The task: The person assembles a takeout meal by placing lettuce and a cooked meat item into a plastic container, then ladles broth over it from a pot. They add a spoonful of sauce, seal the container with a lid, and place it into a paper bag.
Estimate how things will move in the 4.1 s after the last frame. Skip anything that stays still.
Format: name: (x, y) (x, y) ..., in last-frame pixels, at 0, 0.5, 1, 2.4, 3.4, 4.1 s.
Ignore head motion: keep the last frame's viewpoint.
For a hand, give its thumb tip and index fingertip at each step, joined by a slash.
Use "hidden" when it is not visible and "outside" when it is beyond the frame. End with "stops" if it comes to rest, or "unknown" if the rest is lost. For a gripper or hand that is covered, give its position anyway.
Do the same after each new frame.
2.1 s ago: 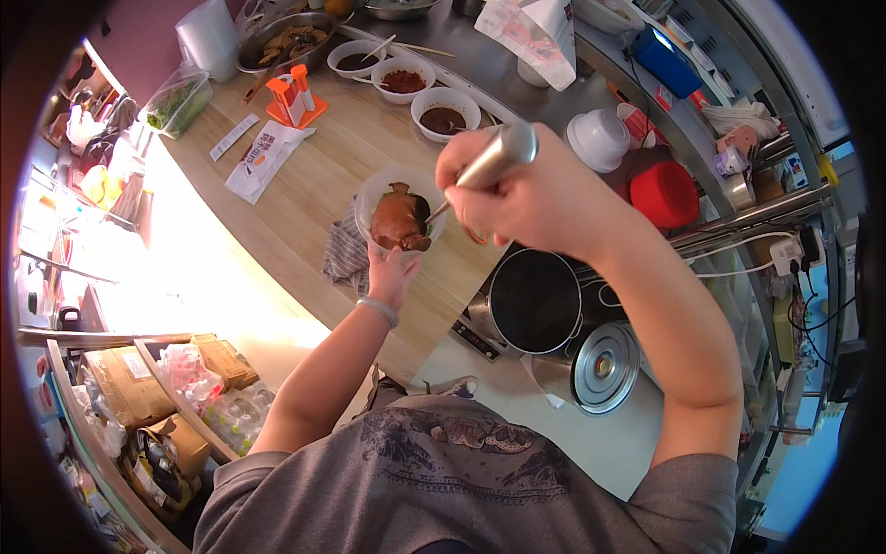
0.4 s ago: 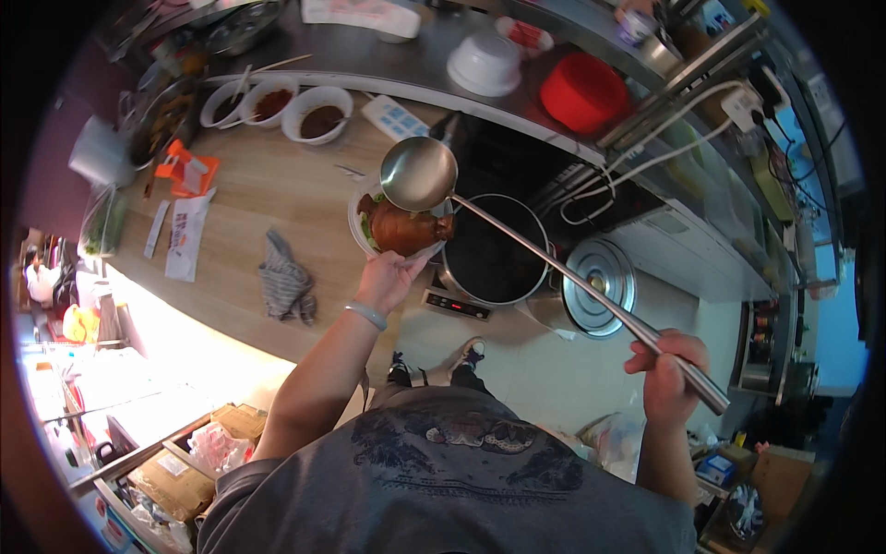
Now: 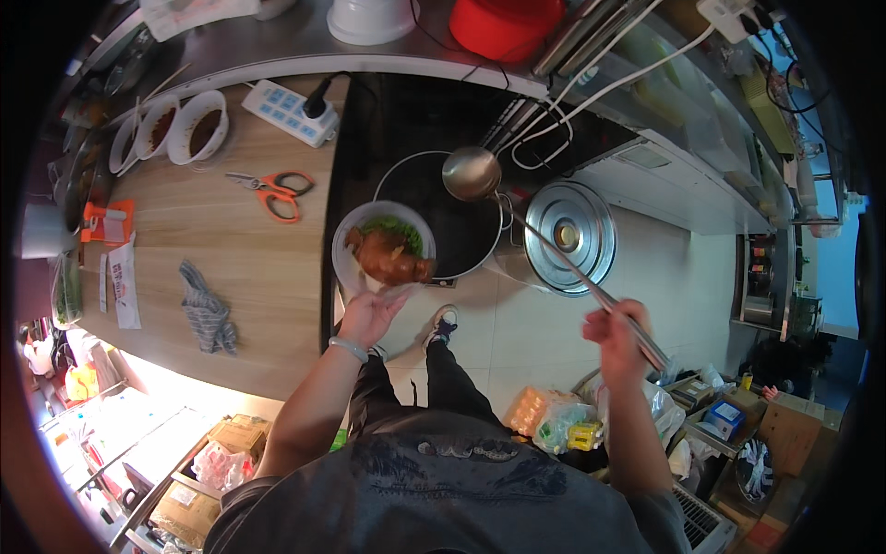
long steel ladle: (533, 233) (463, 248) (457, 262) (466, 253) (465, 261) (471, 254)
round plastic takeout container: (383, 249) (390, 265) (391, 257) (400, 248) (402, 246) (391, 255)
left hand: (384, 296)/(391, 271) (390, 302)/(390, 283) (391, 292)/(391, 274) (394, 281)/(400, 266) (396, 276)/(403, 263) (387, 289)/(387, 269)
right hand: (616, 313)/(610, 307) (481, 276)/(476, 270) (463, 289)/(463, 282) (539, 352)/(530, 330) (537, 369)/(532, 342) (477, 285)/(479, 270)

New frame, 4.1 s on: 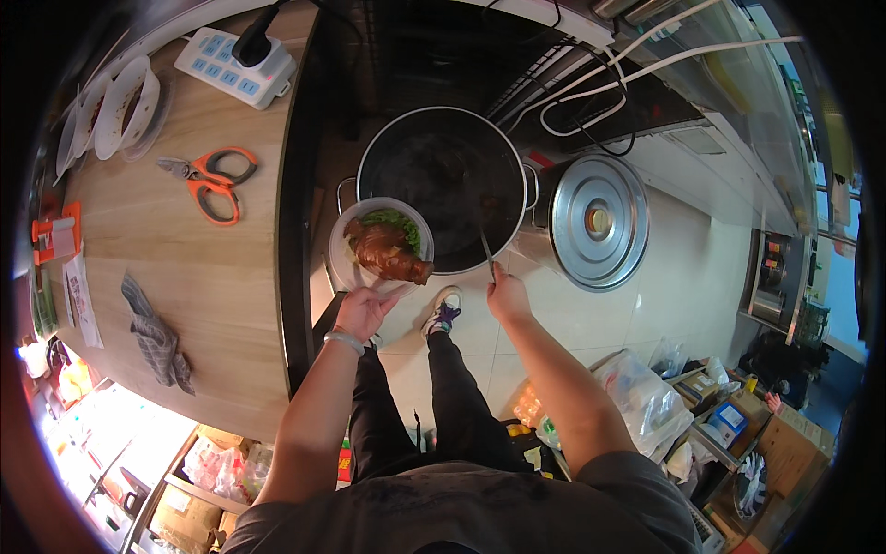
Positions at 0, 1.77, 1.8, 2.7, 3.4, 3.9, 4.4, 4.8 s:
long steel ladle: (485, 242) (471, 280) (471, 280) (510, 252) (444, 244) hidden hidden hidden
round plastic takeout container: (381, 245) (392, 233) (392, 233) (395, 247) (174, 298) (167, 280) (147, 297) (147, 297)
braised pork knuckle: (385, 251) (400, 242) (400, 242) (401, 253) (210, 287) (214, 265) (200, 277) (205, 278)
left hand: (376, 292)/(376, 262) (387, 276)/(393, 252) (387, 276)/(393, 252) (391, 306)/(397, 275) (198, 366)/(214, 326) (145, 326)/(144, 300) (122, 312)/(116, 287) (140, 302)/(146, 282)
right hand: (490, 282)/(494, 262) (557, 436)/(554, 399) (559, 435)/(559, 397) (546, 346)/(544, 318) (437, 291)/(440, 270) (195, 306)/(201, 279) (191, 311)/(200, 284) (191, 322)/(190, 291)

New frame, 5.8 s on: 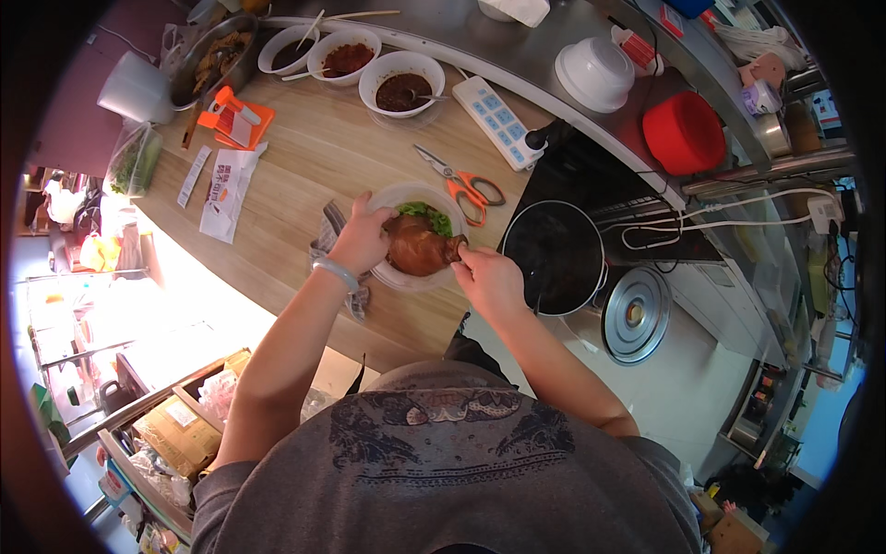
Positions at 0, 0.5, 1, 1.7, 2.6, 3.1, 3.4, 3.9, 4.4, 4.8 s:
gray striped cloth: (330, 242) (330, 242) (330, 242) (330, 242) (346, 254) (358, 261) hidden hidden hidden hidden
left hand: (384, 234)/(393, 212) (395, 238)/(397, 212) (396, 239)/(397, 207) (383, 230)/(382, 201) (343, 288)/(341, 285) (192, 221)/(190, 212) (108, 122)/(106, 117) (122, 99)/(121, 98) (128, 94)/(120, 100) (128, 92)/(119, 97)
right hand: (457, 265)/(461, 251) (458, 253)/(463, 250) (455, 235)/(460, 236) (457, 230)/(457, 225) (367, 289)/(366, 284) (387, 304)/(388, 289) (328, 236)/(340, 229) (279, 221)/(288, 219) (283, 240)/(290, 240) (290, 253)/(295, 254)

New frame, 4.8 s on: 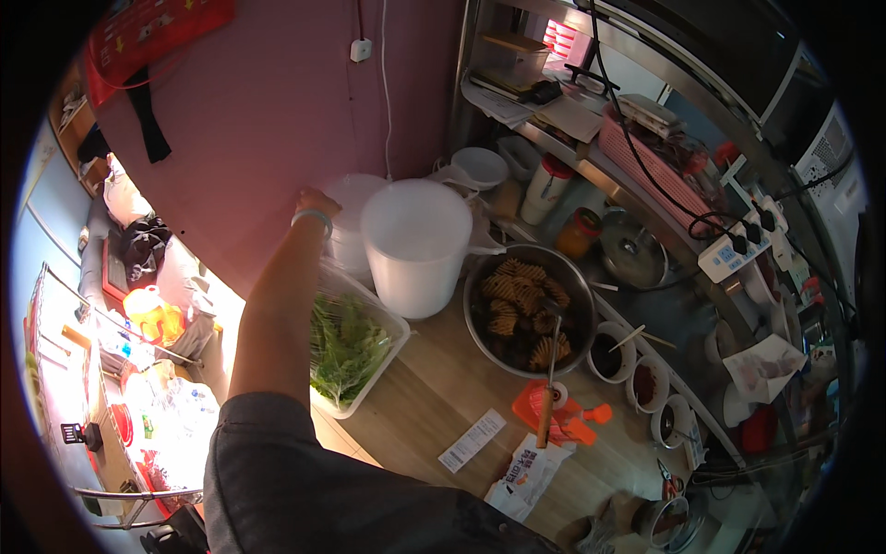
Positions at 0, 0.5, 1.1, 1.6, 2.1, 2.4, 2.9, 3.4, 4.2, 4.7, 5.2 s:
clear round plastic lid: (354, 202) (406, 203) (673, 519) (660, 518) (653, 506) (641, 497) (649, 493) (656, 492) stops
left hand: (338, 204)/(313, 192) (400, 283)/(403, 259) (680, 496)/(688, 489) (664, 495)/(674, 488) (662, 482)/(663, 474) (579, 485)/(583, 477) (471, 468)/(473, 460) (455, 444)/(467, 433) stops
right hand: (546, 521)/(545, 519) (561, 542)/(561, 532) (679, 531)/(685, 524) (664, 528)/(669, 521) (663, 518)/(667, 509) (659, 511)/(661, 502) stops

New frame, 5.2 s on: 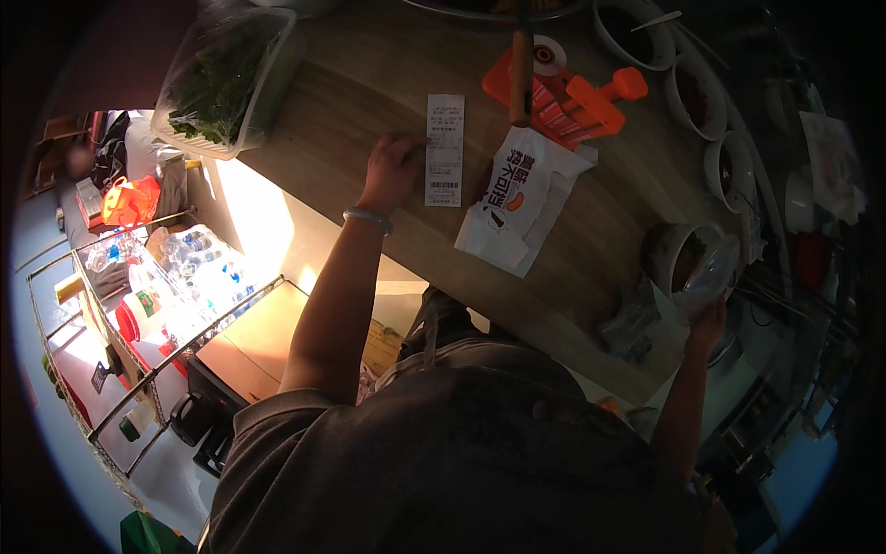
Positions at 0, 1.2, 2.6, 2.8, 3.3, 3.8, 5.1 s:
round plastic takeout container: (682, 262) (671, 248) (641, 260) (638, 262) (639, 264) (639, 263) (639, 252)
braised pork knuckle: (688, 265) hidden hidden (639, 260) (639, 262) (640, 261) hidden
clear round plastic lid: (709, 274) (684, 255) (647, 262) (643, 265) (643, 266) (644, 263) (650, 250)
left hand: (407, 158)/(423, 139) (670, 225)/(680, 204) (669, 211)/(662, 204) (667, 210)/(660, 205) (671, 212)/(655, 206) (674, 216)/(663, 206) (617, 231)/(610, 232)
right hand: (716, 303)/(719, 293) (704, 277)/(710, 263) (686, 238)/(675, 241) (690, 231)/(679, 240) (688, 222)/(676, 228) (689, 222)/(678, 221) (671, 298)/(668, 289)

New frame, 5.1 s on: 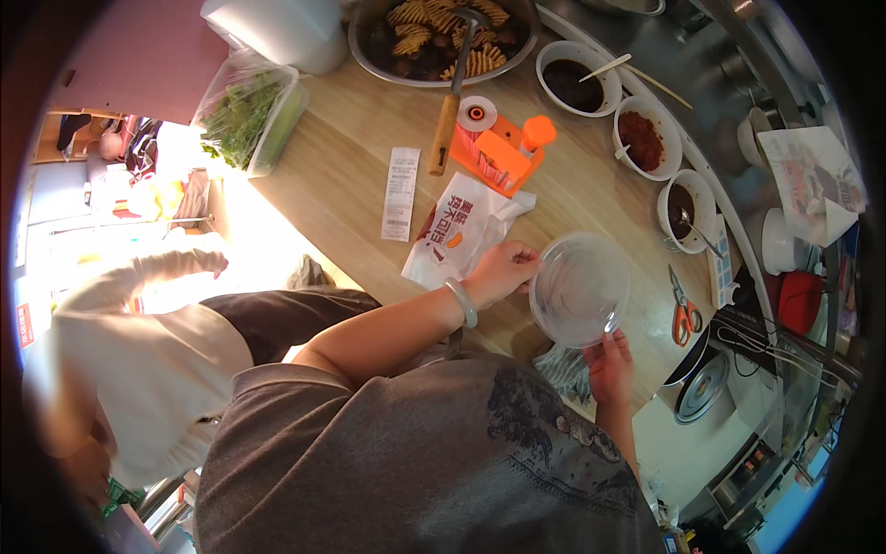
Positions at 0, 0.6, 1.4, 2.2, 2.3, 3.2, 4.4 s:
round plastic takeout container: (576, 291) (576, 291) (576, 291) (576, 291) (576, 291) (616, 279) (629, 270)
braised pork knuckle: hidden hidden hidden (581, 300) (581, 300) (625, 283) (639, 272)
clear round plastic lid: (580, 288) (579, 287) (580, 289) (589, 303) (591, 304) (638, 285) (593, 225)
left hand: (540, 267)/(535, 268) (534, 300)/(529, 298) (542, 339)/(579, 314) (534, 309)/(554, 310) (535, 309)/(557, 310) (585, 291)/(606, 283) (594, 275)/(595, 251)
right hand: (607, 336)/(605, 328) (586, 341)/(589, 336) (588, 342)/(596, 323) (595, 329)/(603, 315) (597, 330)/(605, 315) (614, 319)/(625, 307) (705, 240)/(704, 236)

